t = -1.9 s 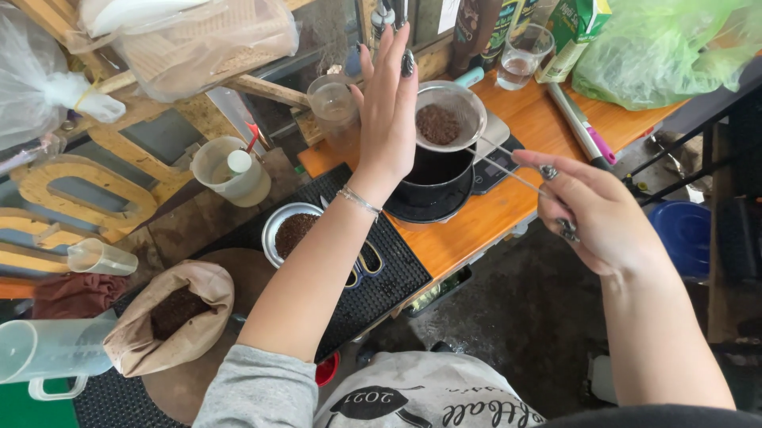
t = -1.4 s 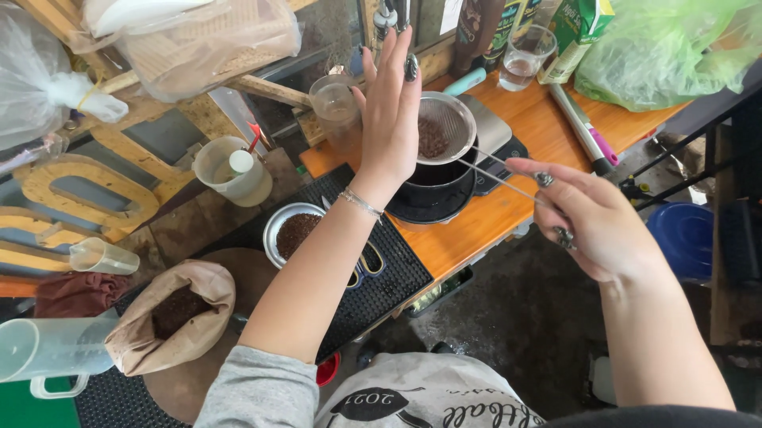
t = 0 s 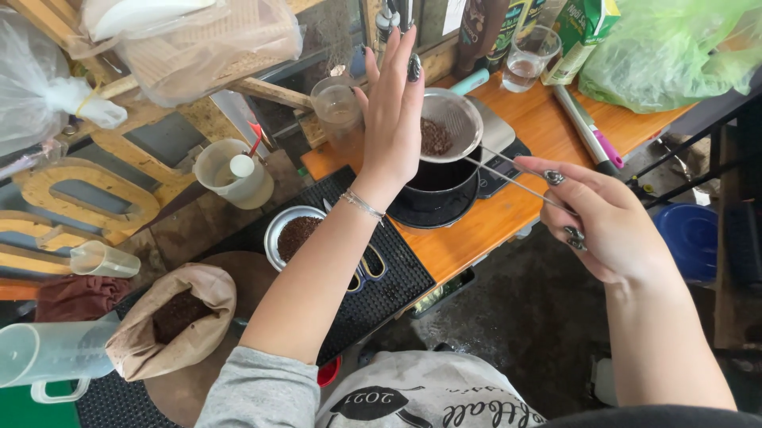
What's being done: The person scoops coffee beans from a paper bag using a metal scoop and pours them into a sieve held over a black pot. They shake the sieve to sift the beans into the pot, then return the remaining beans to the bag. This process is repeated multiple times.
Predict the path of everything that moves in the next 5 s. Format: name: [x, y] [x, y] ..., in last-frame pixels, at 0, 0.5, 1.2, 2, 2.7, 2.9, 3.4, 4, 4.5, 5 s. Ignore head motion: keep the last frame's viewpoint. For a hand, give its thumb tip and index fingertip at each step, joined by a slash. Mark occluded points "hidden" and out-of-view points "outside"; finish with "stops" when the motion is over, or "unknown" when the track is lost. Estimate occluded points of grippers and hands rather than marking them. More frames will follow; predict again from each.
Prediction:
left hand: [417, 75]/[418, 31] [423, 76]/[421, 30] [414, 79]/[414, 36] [414, 80]/[415, 36] [415, 77]/[417, 22] [417, 77]/[415, 22] [429, 91]/[416, 30] stops
right hand: [553, 181]/[521, 161] [550, 187]/[515, 165] [554, 181]/[523, 159] [555, 185]/[527, 158] [561, 179]/[530, 161] [564, 178]/[531, 160] [562, 182]/[527, 164] [564, 173]/[529, 158] [559, 176]/[524, 159] [566, 167]/[534, 152]

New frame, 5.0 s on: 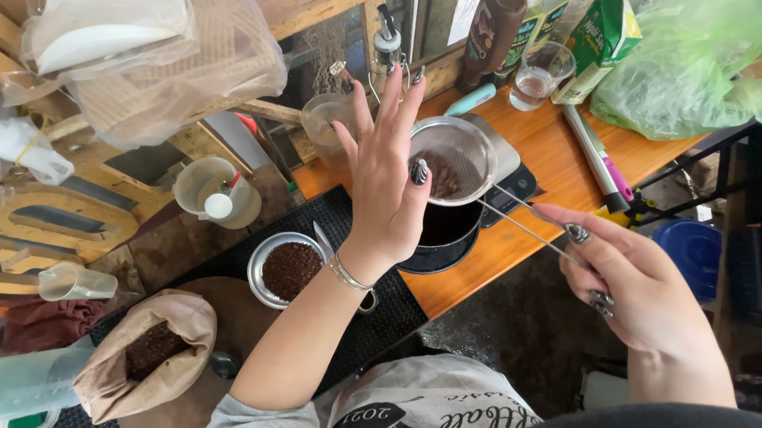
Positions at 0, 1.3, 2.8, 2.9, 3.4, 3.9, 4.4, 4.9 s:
metal mesh sieve with wire handle: [450, 162] [461, 154] [294, 235] [296, 234] [278, 248] [275, 251] [195, 315] [85, 362]
black long-handled spoon: [226, 365] [226, 365] [226, 365] [226, 365] [226, 365] [226, 365] [226, 365] [273, 348]
left hand: [427, 171]/[420, 83] [255, 279]/[203, 221] outside outside outside outside [206, 402]/[234, 389] outside
right hand: [579, 234]/[543, 207] [595, 216]/[561, 193] [332, 319]/[322, 290] [331, 319]/[324, 289] [332, 333]/[304, 300] [329, 335]/[310, 309] outside/[275, 372] [305, 371]/[307, 356]

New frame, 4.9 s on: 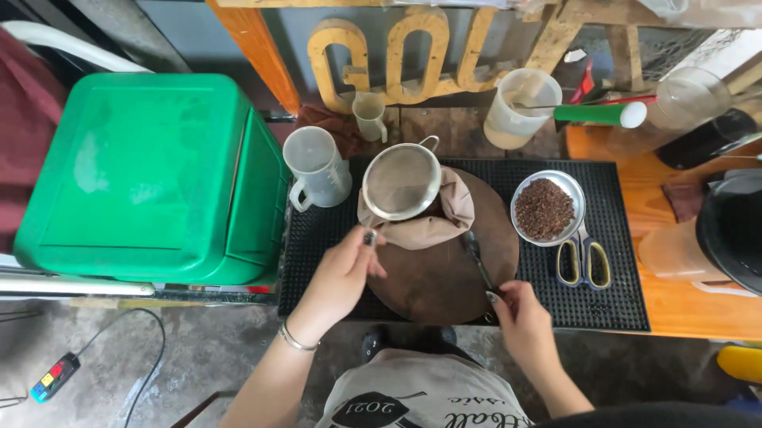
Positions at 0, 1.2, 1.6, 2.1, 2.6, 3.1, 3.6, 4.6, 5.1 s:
metal mesh sieve with wire handle: [401, 182] [366, 158] [355, 181] [351, 201] [358, 199] [378, 201] [686, 211] outside outside
black long-handled spoon: [481, 266] [446, 221] [447, 213] [447, 211] [454, 206] [476, 196] outside outside [581, 313]
left hand: [367, 246]/[384, 245] [366, 212]/[374, 222] [336, 232]/[350, 248] [324, 270]/[328, 227] [327, 259]/[340, 235] [353, 257]/[359, 235] [602, 260]/[609, 247] outside outside
right hand: [499, 302]/[504, 291] [462, 224]/[458, 220] [480, 219]/[474, 211] [488, 220]/[484, 210] [499, 218]/[493, 208] [515, 202]/[507, 189] outside outside [551, 319]/[543, 315]

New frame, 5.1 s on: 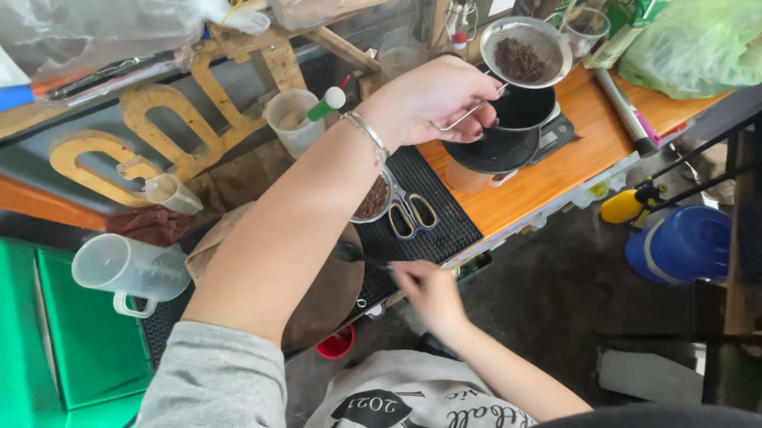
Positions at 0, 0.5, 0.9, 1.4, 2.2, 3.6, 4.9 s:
metal mesh sieve with wire handle: [525, 53] [532, 53] [531, 52] [536, 73] [540, 73] [537, 75] [528, 71]
left hand: [499, 92]/[501, 96] [556, 118]/[538, 96] [554, 101]/[554, 104] [553, 29]/outside [545, 31]/outside outside outside
right hand: [398, 274]/[393, 274] [548, 130]/[522, 136] [565, 129]/[546, 123] [626, 119]/[588, 119] [626, 133]/[588, 122] [587, 166]/[559, 139] [610, 143]/[567, 126]

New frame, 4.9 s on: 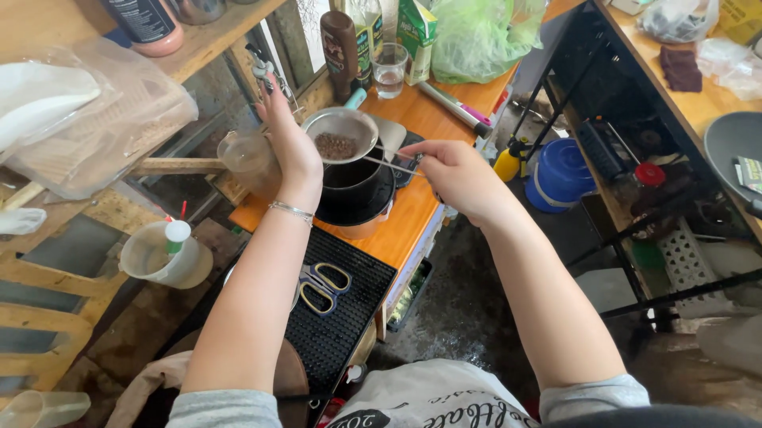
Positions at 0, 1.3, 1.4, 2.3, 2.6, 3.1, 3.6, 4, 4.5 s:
metal mesh sieve with wire handle: [339, 136] [341, 133] [347, 120] [340, 132] [337, 138] [341, 129] [340, 139] stops
left hand: [273, 89]/[265, 71] [282, 84]/[261, 80] [283, 87]/[261, 83] [278, 92]/[259, 88] [279, 91]/[257, 85] [278, 91]/[261, 81] stops

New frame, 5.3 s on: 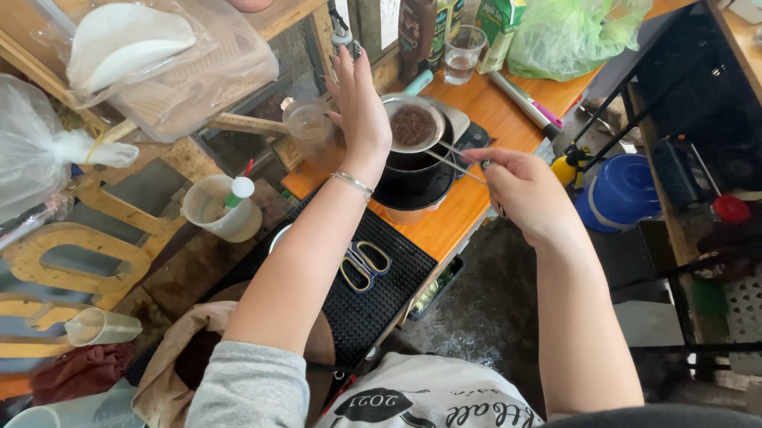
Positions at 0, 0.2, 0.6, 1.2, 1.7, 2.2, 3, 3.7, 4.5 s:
metal mesh sieve with wire handle: [411, 125] [415, 120] [408, 121] [415, 107] [415, 103] [422, 99] [412, 112] [409, 119] [429, 107]
left hand: [360, 56]/[341, 44] [358, 56]/[341, 43] [357, 54]/[339, 39] [357, 58]/[342, 42] [357, 61]/[342, 40] [357, 60]/[340, 44] [356, 72]/[340, 59] [363, 75]/[352, 60] [406, 212]/[388, 198]
right hand: [497, 175]/[460, 159] [496, 172]/[462, 158] [495, 175]/[458, 156] [509, 163]/[473, 143] [511, 159]/[472, 140] [520, 157]/[483, 137] [502, 162]/[465, 148] [499, 171]/[464, 155] [518, 164]/[497, 144]

